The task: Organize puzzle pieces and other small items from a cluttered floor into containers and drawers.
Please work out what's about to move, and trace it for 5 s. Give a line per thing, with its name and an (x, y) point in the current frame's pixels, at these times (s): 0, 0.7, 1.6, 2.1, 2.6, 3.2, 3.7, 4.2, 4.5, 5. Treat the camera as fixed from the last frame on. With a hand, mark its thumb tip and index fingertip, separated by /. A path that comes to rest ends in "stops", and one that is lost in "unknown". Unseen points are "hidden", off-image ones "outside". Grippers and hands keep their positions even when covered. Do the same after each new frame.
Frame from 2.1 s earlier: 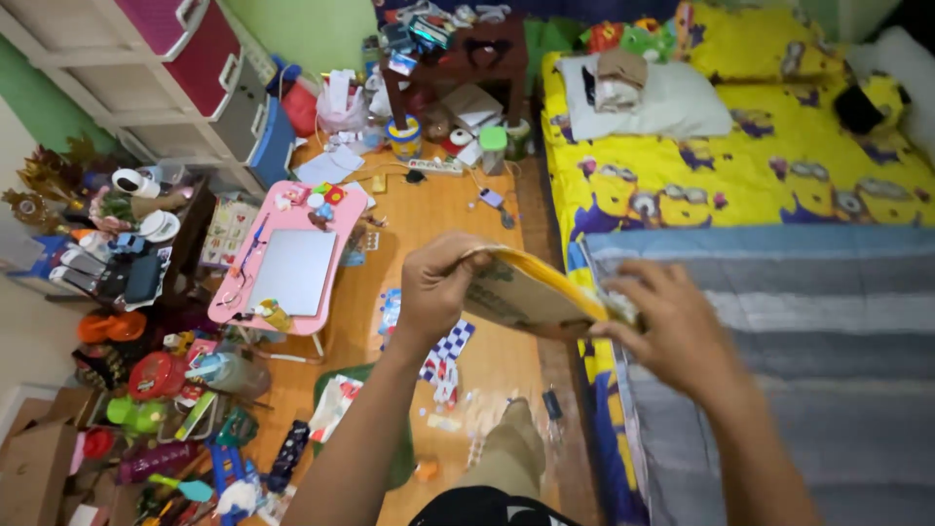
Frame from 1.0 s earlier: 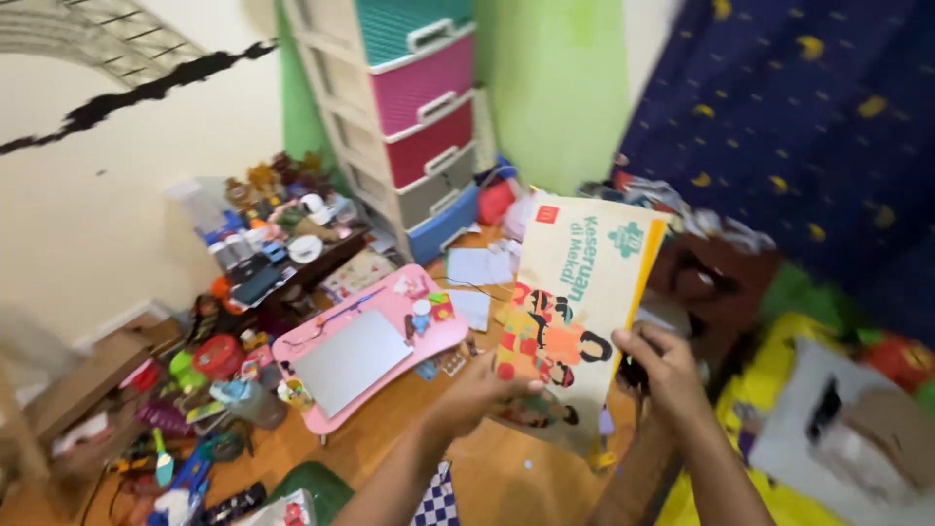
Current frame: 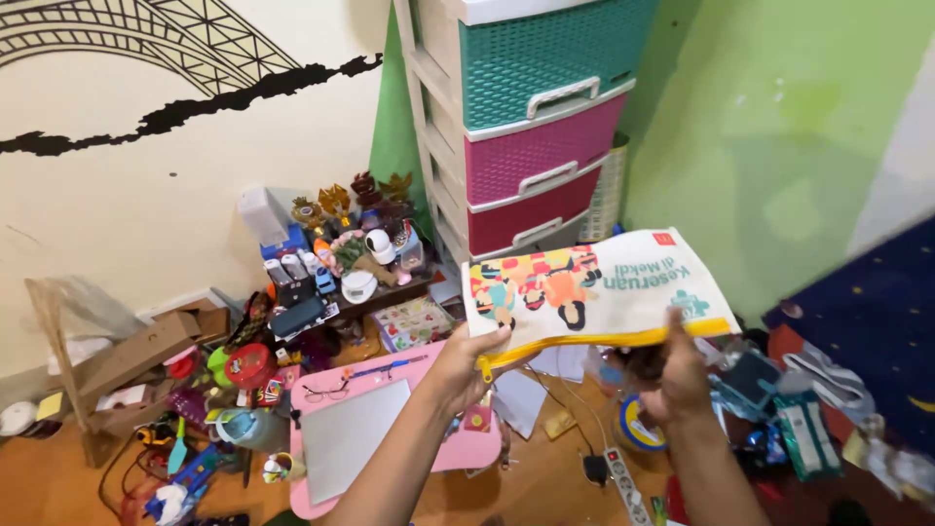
white printed pouch with yellow zipper: (596, 297) (525, 196) (647, 23) (613, 12) (587, 47) (587, 47) hidden hidden hidden hidden
teal plastic drawer: (555, 64) (581, 68) (653, 12) (653, 12) (653, 12) (611, 50) (532, 67) (495, 123) (495, 123) hidden
small black handheld item: (643, 365) (571, 139) (616, 170) (620, 104) (625, 22) hidden hidden hidden hidden hidden
left hand: (507, 329)/(520, 312) (489, 229)/(485, 223) (584, 53)/(590, 53) (563, 21)/(573, 25) (562, 47)/(532, 26) (546, 108)/(574, 82) (500, 142)/(505, 108) (441, 281)/(426, 260) (441, 359)/(417, 346) (408, 500)/(384, 488)
right hand: (665, 314)/(635, 304) (567, 116)/(562, 120) (611, 151)/(599, 150) (656, 26)/outside (623, 19)/outside (597, 79)/(613, 46) (557, 112)/(560, 67) (528, 140)/(533, 125) (495, 273)/(484, 231) (475, 393)/(459, 366)

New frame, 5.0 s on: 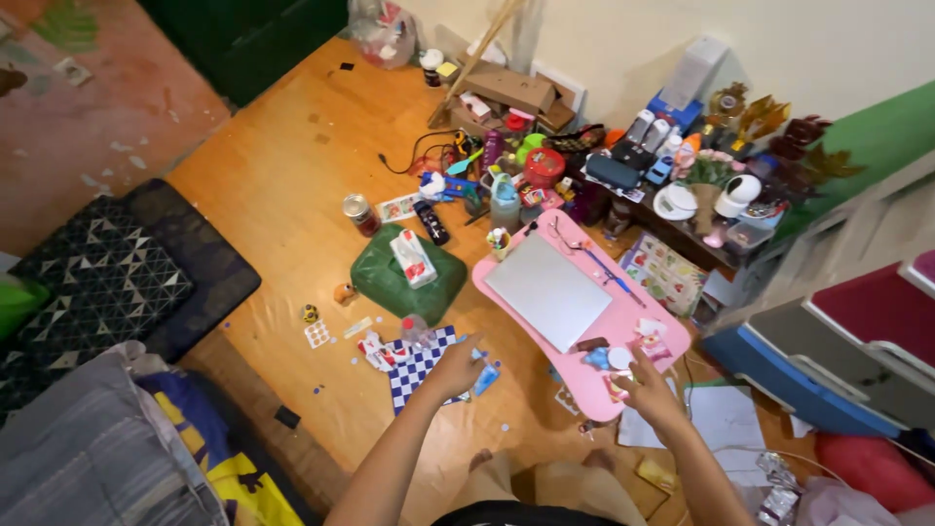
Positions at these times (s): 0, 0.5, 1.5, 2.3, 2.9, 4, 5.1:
black laptop charger with cable: hidden hidden (516, 226) (518, 226) (543, 184) (734, 257) (893, 321)
left hand: (485, 361)/(484, 333) (450, 310)/(450, 285) (509, 280)/(512, 259) (514, 280)/(511, 257) (511, 287)/(513, 266) (757, 147)/(773, 165) (799, 131)/(783, 167)
right hand: (616, 380)/(634, 346) (549, 315)/(555, 302) (510, 243)/(508, 231) (508, 239)/(510, 238) (548, 180)/(549, 175) (754, 283)/(769, 266) outside/(906, 470)

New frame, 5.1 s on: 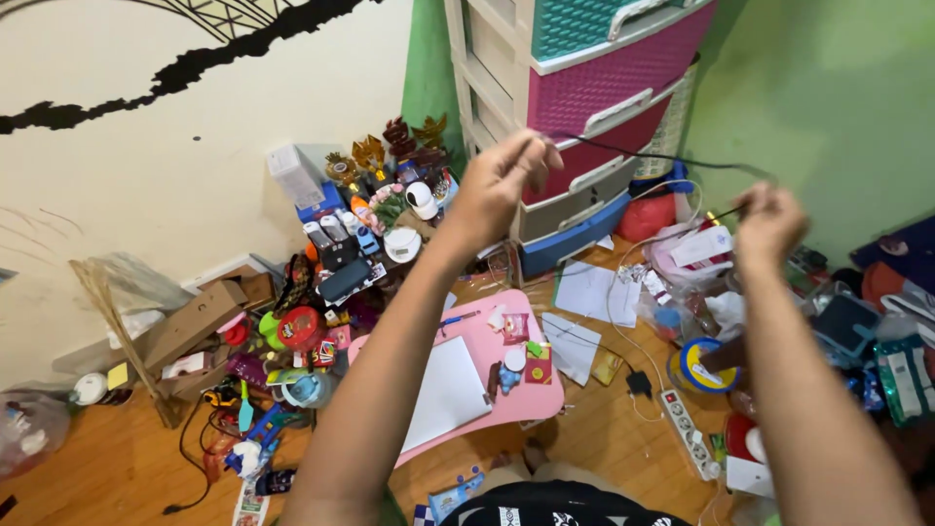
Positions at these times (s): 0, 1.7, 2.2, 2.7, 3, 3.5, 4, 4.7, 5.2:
black laptop charger with cable: (672, 161) (716, 269) (752, 154) (543, 197) (671, 355) (631, 353) (544, 242) (597, 311) (706, 242)
left hand: (541, 145)/(554, 168) (740, 197)/(739, 203) outside outside (560, 248)/(557, 221) (583, 247)/(584, 274) (580, 110)/(590, 160) (662, 136)/(654, 196) (534, 348)/(573, 292)
right hand: (764, 182)/(746, 202) (776, 177)/(751, 131) (646, 334)/(670, 311) (765, 304)/(735, 326) (776, 190)/(760, 258) (826, 194)/(806, 191) (666, 268)/(641, 223) (587, 274)/(573, 274) (707, 168)/(690, 188)

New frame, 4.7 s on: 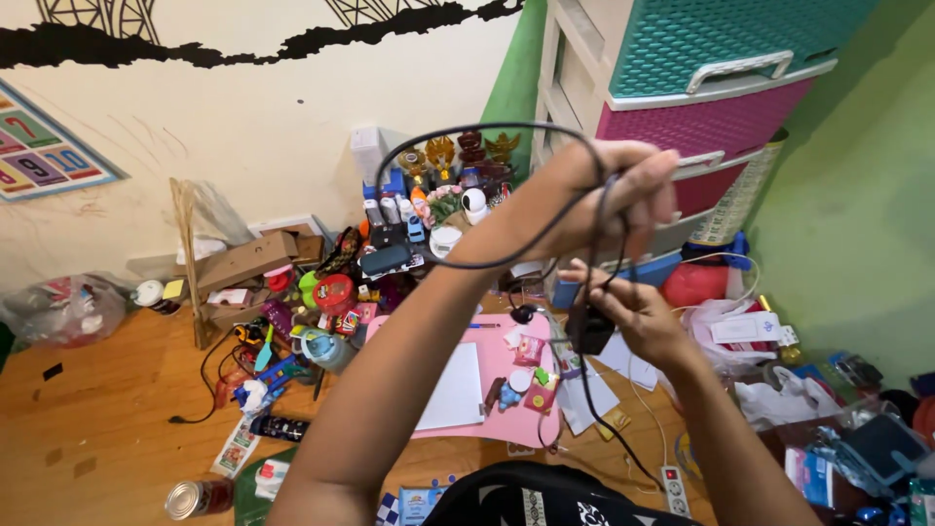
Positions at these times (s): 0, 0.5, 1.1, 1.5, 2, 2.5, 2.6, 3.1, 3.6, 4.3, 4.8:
black laptop charger with cable: (589, 324) (716, 296) (722, 292) (643, 354) (649, 335) (731, 335) (726, 347) (665, 380) (658, 378) (702, 361) (696, 388)
left hand: (665, 164)/(655, 222) (531, 358)/(582, 315) (616, 307)/(613, 319) (660, 208)/(653, 241) (584, 218)/(638, 262) (569, 345)/(532, 373) (564, 342)/(532, 367) (638, 262)/(613, 276) (617, 206)/(596, 168) (574, 326)/(567, 328) (589, 319)/(549, 319)
right hand: (596, 297)/(583, 296) (727, 221)/(708, 237) (730, 213)/(707, 231) (618, 295)/(594, 290) (645, 249)/(632, 298) (760, 233)/(747, 285) (732, 253)/(717, 291) (618, 308)/(600, 307) (634, 285)/(605, 312) (672, 272)/(639, 277) (651, 321)/(644, 325)

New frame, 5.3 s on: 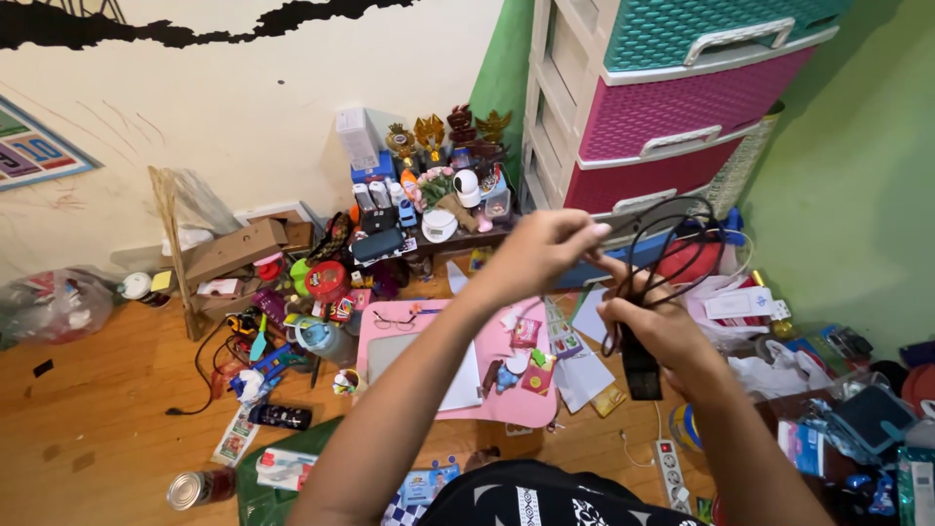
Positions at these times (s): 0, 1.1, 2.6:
black laptop charger with cable: (641, 351) (619, 336) (628, 348)
left hand: (602, 232)/(596, 251) (623, 242)/(630, 243) (614, 251)/(615, 244)
right hand: (605, 306)/(589, 256) (630, 262)/(612, 246) (618, 251)/(603, 246)

